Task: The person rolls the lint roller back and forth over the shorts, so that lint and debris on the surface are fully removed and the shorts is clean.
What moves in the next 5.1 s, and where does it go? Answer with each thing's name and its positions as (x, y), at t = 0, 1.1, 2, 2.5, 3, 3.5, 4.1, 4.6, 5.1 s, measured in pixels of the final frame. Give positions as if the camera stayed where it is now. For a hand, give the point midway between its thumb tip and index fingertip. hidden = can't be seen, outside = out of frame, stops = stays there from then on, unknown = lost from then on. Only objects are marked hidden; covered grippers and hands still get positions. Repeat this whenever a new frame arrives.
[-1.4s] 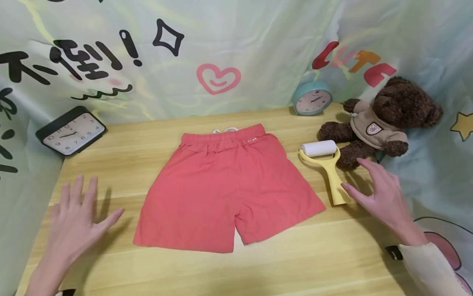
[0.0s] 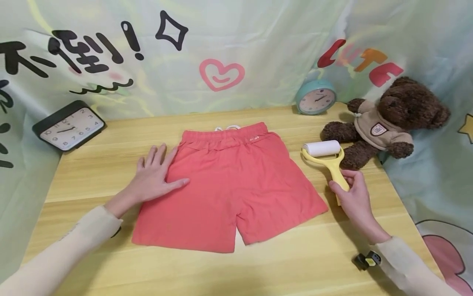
yellow-handled lint roller: (330, 164) (247, 131) (193, 139) (196, 142) (202, 142) (216, 139) (232, 137) (254, 134) (274, 131)
right hand: (343, 177) (264, 139) (208, 144) (211, 148) (216, 146) (228, 143) (247, 139) (268, 136) (289, 133)

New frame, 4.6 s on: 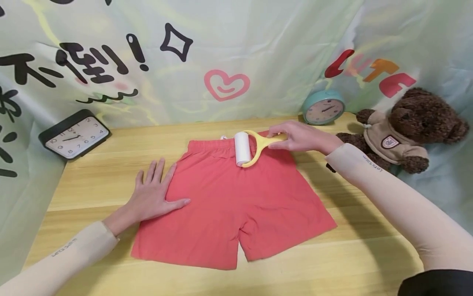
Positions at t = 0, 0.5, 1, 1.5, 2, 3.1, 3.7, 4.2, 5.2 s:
yellow-handled lint roller: (259, 144) (279, 141) (295, 140) (318, 138) (323, 138) (257, 154) (204, 171) (185, 178) (192, 178)
right hand: (273, 147) (295, 143) (313, 142) (335, 142) (338, 142) (272, 162) (221, 178) (198, 183) (206, 181)

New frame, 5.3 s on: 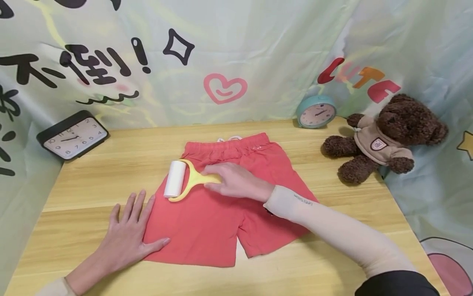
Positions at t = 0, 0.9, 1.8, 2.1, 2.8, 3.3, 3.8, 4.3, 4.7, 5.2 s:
yellow-handled lint roller: (192, 178) (220, 175) (254, 169) (265, 168) (291, 163) (307, 161) (325, 162) (328, 154) (295, 161) (245, 178)
right hand: (206, 181) (236, 177) (270, 171) (280, 168) (307, 166) (324, 164) (344, 164) (347, 159) (312, 168) (261, 186)

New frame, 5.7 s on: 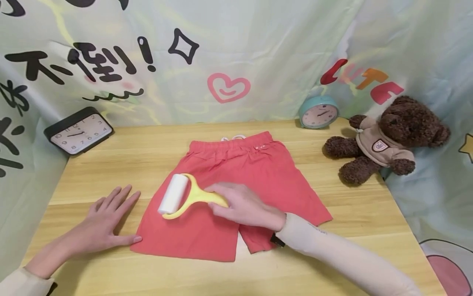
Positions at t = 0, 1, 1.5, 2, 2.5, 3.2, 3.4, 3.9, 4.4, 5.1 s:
yellow-handled lint roller: (194, 195) (175, 204) (185, 204) (186, 203) (192, 201) (216, 199) (222, 198) (239, 196) (258, 192) (281, 188)
left hand: (141, 216) (145, 215) (147, 215) (152, 219) stops
right hand: (210, 201) (192, 209) (202, 208) (203, 208) (209, 204) (232, 200) (239, 200) (256, 196) (275, 194) (298, 189)

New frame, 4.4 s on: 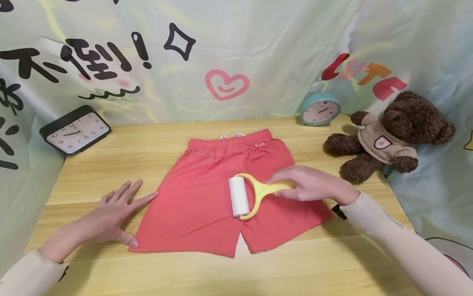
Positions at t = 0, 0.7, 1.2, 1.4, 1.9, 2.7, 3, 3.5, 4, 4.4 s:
yellow-handled lint roller: (258, 191) (281, 187) (293, 185) (299, 184) (328, 195) (326, 202) (326, 202) (325, 192) (337, 187) (351, 187)
right hand: (275, 193) (299, 188) (311, 186) (317, 185) (340, 177) (342, 201) (339, 208) (343, 197) (356, 191) (370, 189)

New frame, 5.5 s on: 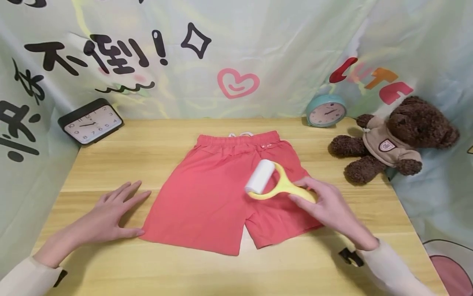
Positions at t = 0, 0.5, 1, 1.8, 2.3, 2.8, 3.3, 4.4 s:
yellow-handled lint roller: (281, 184) (211, 204) (173, 214) (172, 222) (177, 223) (179, 224) (187, 225) (194, 226)
left hand: (150, 213) (145, 215) (135, 214) (139, 209) (152, 214) (159, 218) (159, 215) (165, 213)
right hand: (296, 194) (226, 213) (188, 224) (190, 234) (196, 235) (196, 235) (202, 235) (210, 234)

